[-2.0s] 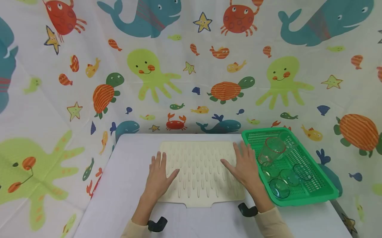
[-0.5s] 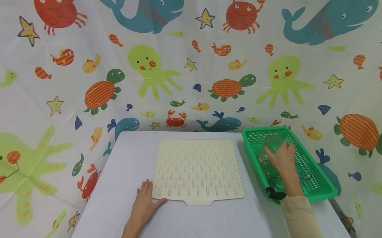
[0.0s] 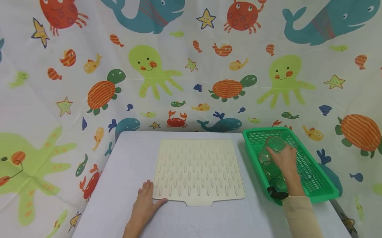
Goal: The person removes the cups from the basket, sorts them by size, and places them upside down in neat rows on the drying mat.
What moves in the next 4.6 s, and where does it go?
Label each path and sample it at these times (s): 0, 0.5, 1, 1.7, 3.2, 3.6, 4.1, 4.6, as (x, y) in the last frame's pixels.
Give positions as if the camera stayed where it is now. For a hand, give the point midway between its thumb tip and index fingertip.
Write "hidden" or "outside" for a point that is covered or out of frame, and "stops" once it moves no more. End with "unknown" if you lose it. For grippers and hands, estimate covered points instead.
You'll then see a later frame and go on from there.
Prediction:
pink translucent cup: (270, 149) (270, 150) (269, 146) (264, 139) (222, 156) (213, 161) (209, 164) (207, 163)
right hand: (275, 147) (274, 147) (270, 149) (268, 136) (223, 154) (213, 160) (208, 162) (207, 165)

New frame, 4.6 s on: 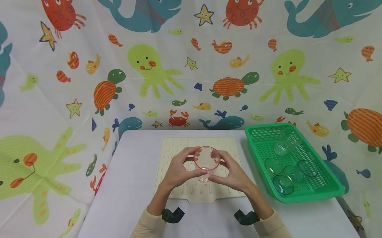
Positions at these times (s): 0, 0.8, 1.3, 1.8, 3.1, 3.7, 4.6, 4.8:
pink translucent cup: (206, 163) (202, 164) (196, 167) (197, 171) (183, 152) (179, 146) (175, 143) (175, 144)
left hand: (200, 161) (194, 161) (180, 169) (176, 177) (160, 190) unknown
right hand: (207, 165) (200, 178) (206, 172) (208, 168) (183, 143) (176, 137) (171, 135) (170, 135)

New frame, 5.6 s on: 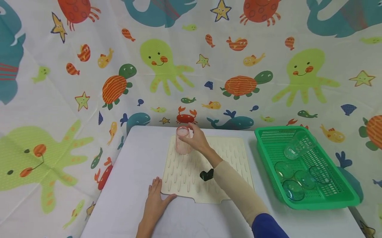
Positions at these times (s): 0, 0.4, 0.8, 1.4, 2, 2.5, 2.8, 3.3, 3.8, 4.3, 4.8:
right hand: (180, 130) (184, 128) (191, 128) (211, 124) (244, 121) (274, 123) (287, 127) (304, 134) (307, 140) (306, 142) (303, 142)

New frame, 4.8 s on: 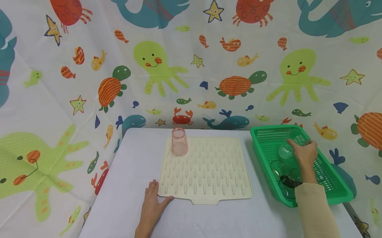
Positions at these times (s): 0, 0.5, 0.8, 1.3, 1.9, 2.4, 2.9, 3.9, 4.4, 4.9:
tall clear cup: (292, 143) (290, 140) (289, 136) (286, 128) (275, 130) (264, 136) (250, 141) (230, 154) (222, 159) (217, 164)
right hand: (298, 141) (295, 135) (295, 130) (291, 122) (277, 125) (265, 132) (253, 138) (228, 152) (220, 157) (214, 161)

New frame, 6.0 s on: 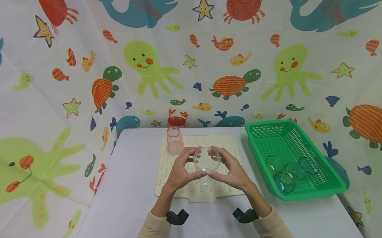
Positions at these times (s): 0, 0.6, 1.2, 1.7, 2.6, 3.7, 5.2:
tall clear cup: (207, 164) (206, 164) (206, 163) (198, 162) (197, 170) (199, 168) (198, 142)
left hand: (201, 160) (200, 160) (199, 159) (186, 160) (174, 176) (173, 184) (159, 191)
right hand: (207, 161) (205, 165) (198, 176) (201, 175) (209, 169) (205, 159) (196, 133)

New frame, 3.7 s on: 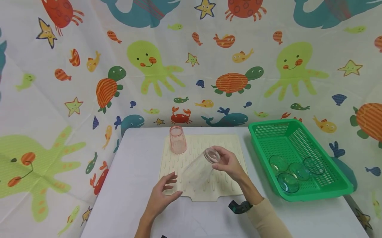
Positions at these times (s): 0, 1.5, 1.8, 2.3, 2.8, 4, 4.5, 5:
tall clear cup: (201, 167) (201, 142) stops
left hand: (175, 183) (162, 190) stops
right hand: (207, 158) (198, 133) (197, 132) (196, 132) (196, 131) (210, 126) (224, 124) (243, 125)

